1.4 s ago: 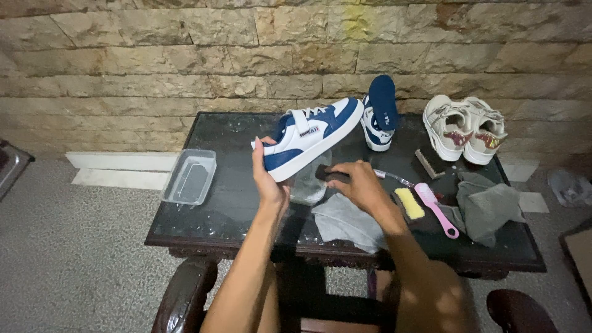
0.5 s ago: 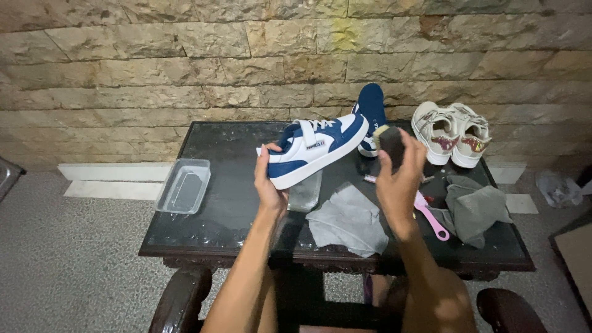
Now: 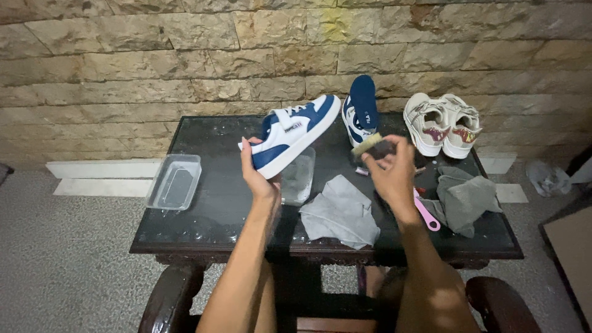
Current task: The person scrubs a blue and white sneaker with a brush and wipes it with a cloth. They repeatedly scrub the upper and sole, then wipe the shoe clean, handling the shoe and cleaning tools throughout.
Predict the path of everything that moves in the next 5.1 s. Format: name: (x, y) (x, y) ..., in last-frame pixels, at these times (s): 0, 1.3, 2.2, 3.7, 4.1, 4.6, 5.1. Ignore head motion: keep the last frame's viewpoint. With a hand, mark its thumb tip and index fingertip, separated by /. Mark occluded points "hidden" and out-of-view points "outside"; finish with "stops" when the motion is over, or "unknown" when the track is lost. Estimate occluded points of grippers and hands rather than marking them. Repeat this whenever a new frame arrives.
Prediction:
blue and white sneaker with strap: (293, 134) (334, 165) (334, 201) (333, 196) (336, 207) (338, 211) (339, 213)
dark block brush with yellowish bristles: (372, 148) hidden (366, 177) stops
left hand: (243, 142)/(259, 143) (295, 148)/(307, 157) (294, 162)/(309, 172) (318, 171)/(320, 173) (324, 180)/(324, 181) (331, 184)/(330, 185) (333, 188)/(334, 193)
right hand: (365, 155)/(386, 137) (357, 144)/(354, 144) (342, 187)/(341, 176) (351, 200)/(344, 173) (360, 198)/(350, 180) (341, 196)/(335, 182) (340, 193)/(338, 192)

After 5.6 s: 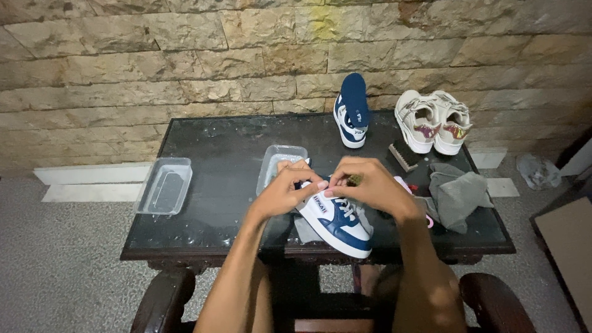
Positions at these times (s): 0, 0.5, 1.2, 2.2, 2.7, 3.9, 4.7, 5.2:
blue and white sneaker with strap: (333, 213) (336, 204) (327, 157) (328, 158) (316, 149) (310, 143) (316, 143) (321, 145)
dark block brush with yellowish bristles: (352, 179) (352, 179) (352, 179) (352, 179) (352, 177) (357, 143) (374, 137) (380, 144)
left hand: (323, 188)/(325, 190) (329, 189)/(323, 184) (316, 155)/(309, 152) (310, 168)/(300, 152) (279, 155)/(275, 149) (303, 150)/(290, 150) (305, 155)/(289, 154) (314, 156)/(295, 153)
right hand: (329, 194)/(330, 190) (331, 183)/(330, 181) (377, 134)/(367, 136) (387, 128)/(359, 128) (356, 189)/(361, 172) (326, 165)/(327, 138) (338, 149)/(347, 128) (346, 149)/(355, 130)

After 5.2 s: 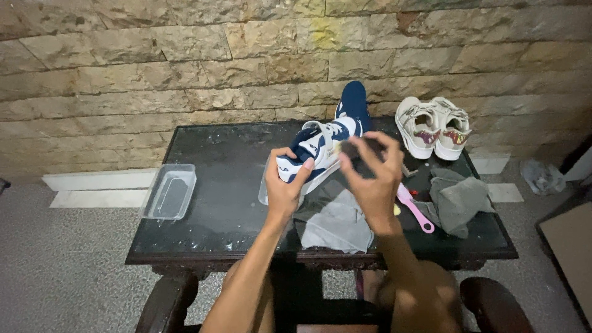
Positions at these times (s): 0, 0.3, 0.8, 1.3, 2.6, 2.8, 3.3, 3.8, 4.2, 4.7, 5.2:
dark block brush with yellowish bristles: (359, 148) (363, 150) (359, 149) (357, 148) (350, 150) (343, 156) (342, 155) (350, 157) (361, 158) (339, 164) (353, 162)
right hand: (343, 155)/(351, 136) (348, 152)/(359, 135) (347, 153)/(357, 134) (342, 154)/(350, 134) (332, 159)/(341, 148) (323, 165)/(332, 156) (320, 166)/(328, 151) (330, 159)/(336, 149) (343, 153)/(351, 146) (319, 171)/(331, 158) (331, 163)/(345, 151)

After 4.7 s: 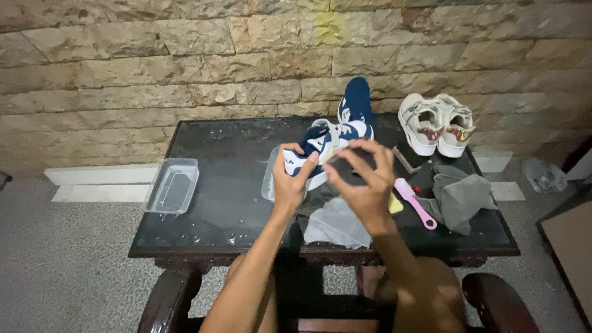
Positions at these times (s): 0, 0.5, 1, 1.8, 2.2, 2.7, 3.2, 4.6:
blue and white sneaker with strap: (324, 149) (325, 153) (325, 153) (320, 149) (319, 151) (327, 163) (327, 160) (321, 150)
dark block brush with yellowish bristles: (346, 157) (360, 155) (366, 150) (356, 146) (353, 152) (359, 147) (357, 149) (362, 141)
left hand: (318, 156)/(304, 157) (322, 161)/(307, 158) (320, 158)/(305, 157) (314, 153)/(300, 153) (316, 156)/(301, 156) (324, 167)/(310, 160) (328, 170)/(311, 162) (318, 158)/(303, 157)
right hand: (324, 165)/(336, 152) (337, 157)/(351, 145) (344, 151)/(357, 137) (337, 155)/(350, 134) (333, 160)/(343, 139) (340, 158)/(348, 137) (338, 160)/(345, 139) (345, 147)/(353, 128)

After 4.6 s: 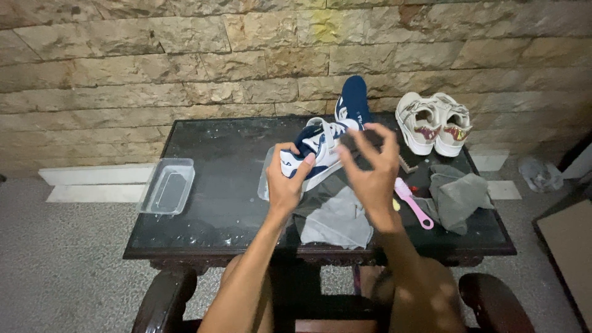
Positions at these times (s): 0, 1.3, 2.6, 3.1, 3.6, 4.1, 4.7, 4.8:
dark block brush with yellowish bristles: (359, 141) (350, 149) (350, 147) (348, 147) (328, 158) (340, 156) (343, 153) (358, 144)
left hand: (315, 158)/(300, 157) (298, 150)/(296, 156) (305, 152)/(303, 158) (302, 151)/(302, 157) stops
right hand: (342, 147)/(349, 127) (331, 156)/(342, 135) (332, 153)/(337, 135) (332, 158)/(336, 141) (311, 170)/(310, 156) (323, 169)/(325, 153) (324, 161)/(326, 147) (339, 146)/(343, 130)

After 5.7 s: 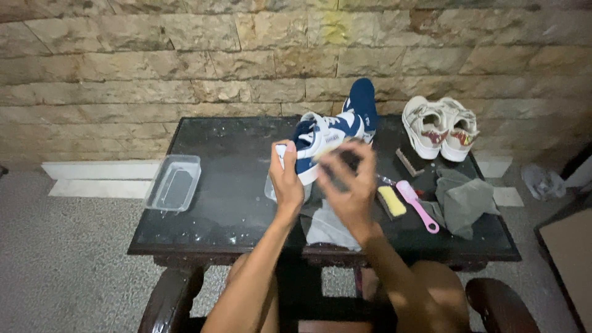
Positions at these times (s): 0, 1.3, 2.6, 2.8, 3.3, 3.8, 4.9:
blue and white sneaker with strap: (321, 144) (326, 146) (312, 144) (309, 139) (315, 146) (320, 158) (321, 142)
dark block brush with yellowish bristles: (337, 157) (352, 157) (345, 168) (344, 166) hidden hidden hidden
light gray cloth: (333, 225) (333, 225) (333, 225) (339, 216) (395, 149) (381, 147) (394, 166)
left hand: (289, 144)/(297, 151) (301, 150)/(307, 155) (263, 145)/(277, 150) (259, 142)/(275, 147) (274, 145)/(288, 150) (296, 156)/(303, 161) (283, 147)/(293, 154)
right hand: (319, 167)/(322, 156) (331, 161)/(337, 149) (352, 158)/(358, 149) (326, 216)/(345, 209) (398, 160)/(400, 163) (358, 164)/(367, 152) (396, 153)/(409, 142)

